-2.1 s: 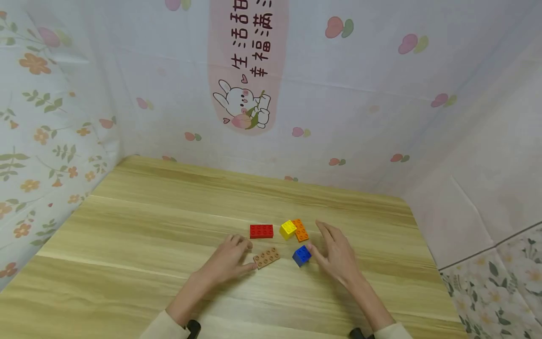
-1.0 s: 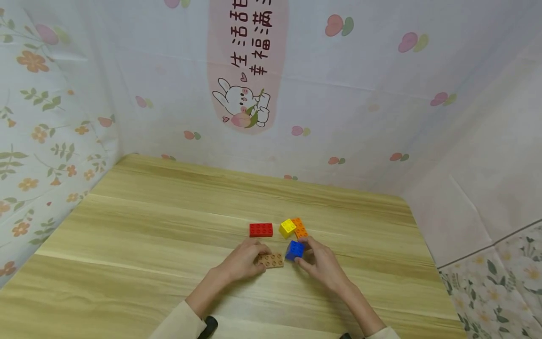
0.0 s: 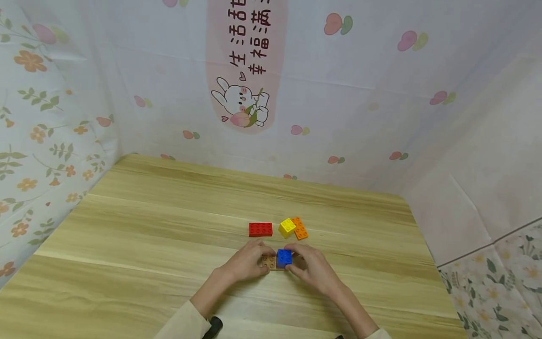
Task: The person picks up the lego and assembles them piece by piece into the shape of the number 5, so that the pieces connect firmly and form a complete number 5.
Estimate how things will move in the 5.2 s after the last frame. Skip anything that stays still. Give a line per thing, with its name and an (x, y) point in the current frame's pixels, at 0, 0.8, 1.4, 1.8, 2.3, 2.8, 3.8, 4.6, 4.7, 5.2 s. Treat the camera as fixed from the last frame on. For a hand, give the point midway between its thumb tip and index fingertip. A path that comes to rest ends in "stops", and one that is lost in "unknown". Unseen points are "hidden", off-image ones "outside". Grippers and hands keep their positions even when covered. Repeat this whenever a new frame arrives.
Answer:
right hand: (287, 259) (286, 261) (286, 261) (289, 260) (288, 260) (289, 260) (289, 260) (284, 240) (280, 235) (269, 230)

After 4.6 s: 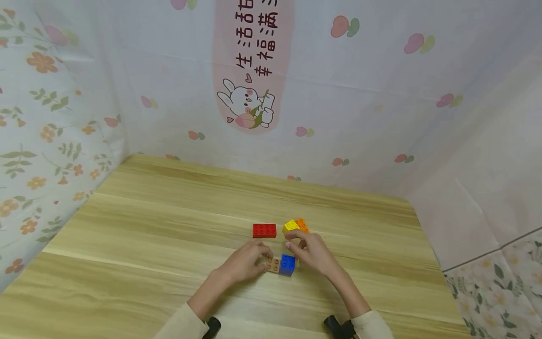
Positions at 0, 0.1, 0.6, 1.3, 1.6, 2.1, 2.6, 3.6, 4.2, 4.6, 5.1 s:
red long lego brick: (264, 231) (264, 231) (264, 231) (277, 229) (280, 234) (281, 244) (284, 251) (284, 258) stops
left hand: (272, 265) (272, 264) (272, 265) (263, 250) (268, 235) (277, 242) (279, 248) (280, 255) stops
right hand: (288, 242) (284, 237) (273, 231) (287, 233) (292, 238) (293, 248) (296, 256) (297, 264) stops

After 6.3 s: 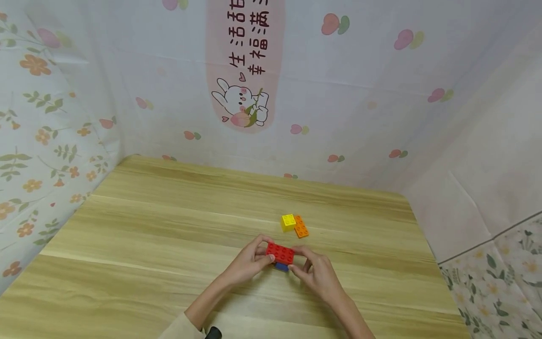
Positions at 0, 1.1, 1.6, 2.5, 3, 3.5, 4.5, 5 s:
yellow square lego brick: (288, 222) (288, 222) (288, 222) (288, 222) (288, 222) (286, 221) (284, 227) (278, 236)
left hand: (277, 251) (278, 251) (276, 249) (272, 247) (272, 247) (270, 245) stops
right hand: (292, 260) (291, 261) (294, 261) (294, 225) (293, 224) (292, 222) (293, 230) (287, 241)

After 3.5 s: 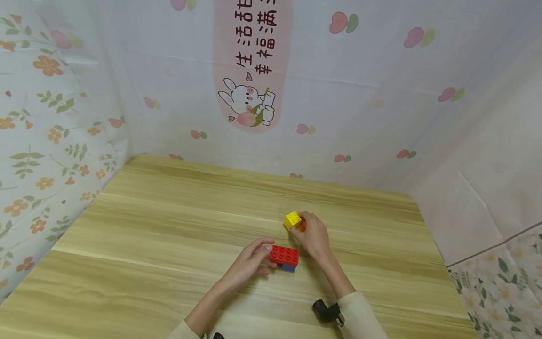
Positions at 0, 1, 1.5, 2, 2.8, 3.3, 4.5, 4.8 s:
yellow square lego brick: (292, 221) (290, 227) (284, 236) (282, 242) (279, 247) stops
right hand: (297, 222) (299, 230) (293, 241) (291, 246) (287, 250) stops

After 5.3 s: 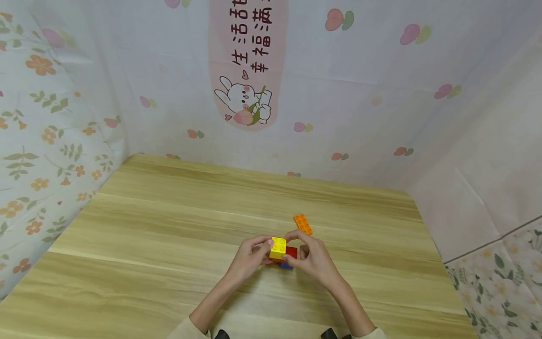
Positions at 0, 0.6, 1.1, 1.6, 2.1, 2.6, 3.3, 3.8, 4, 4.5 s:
orange flat lego plate: (303, 224) (303, 224) (303, 224) (302, 225) (299, 222) (291, 232) (288, 238) (287, 243) stops
left hand: (278, 242) (274, 239) (271, 234) (270, 233) (275, 230) (274, 228) (276, 230) (279, 234) stops
right hand: (286, 250) (300, 242) (310, 230) (309, 230) (308, 225) (301, 236) (298, 242) (296, 247) stops

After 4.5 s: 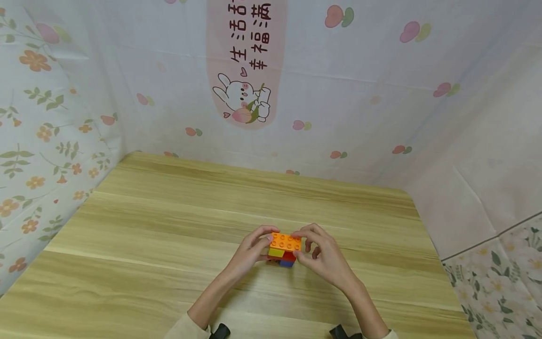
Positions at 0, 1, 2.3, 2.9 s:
left hand: (279, 234) (281, 235) (262, 223) (277, 253)
right hand: (295, 247) (295, 247) (309, 248) (298, 260)

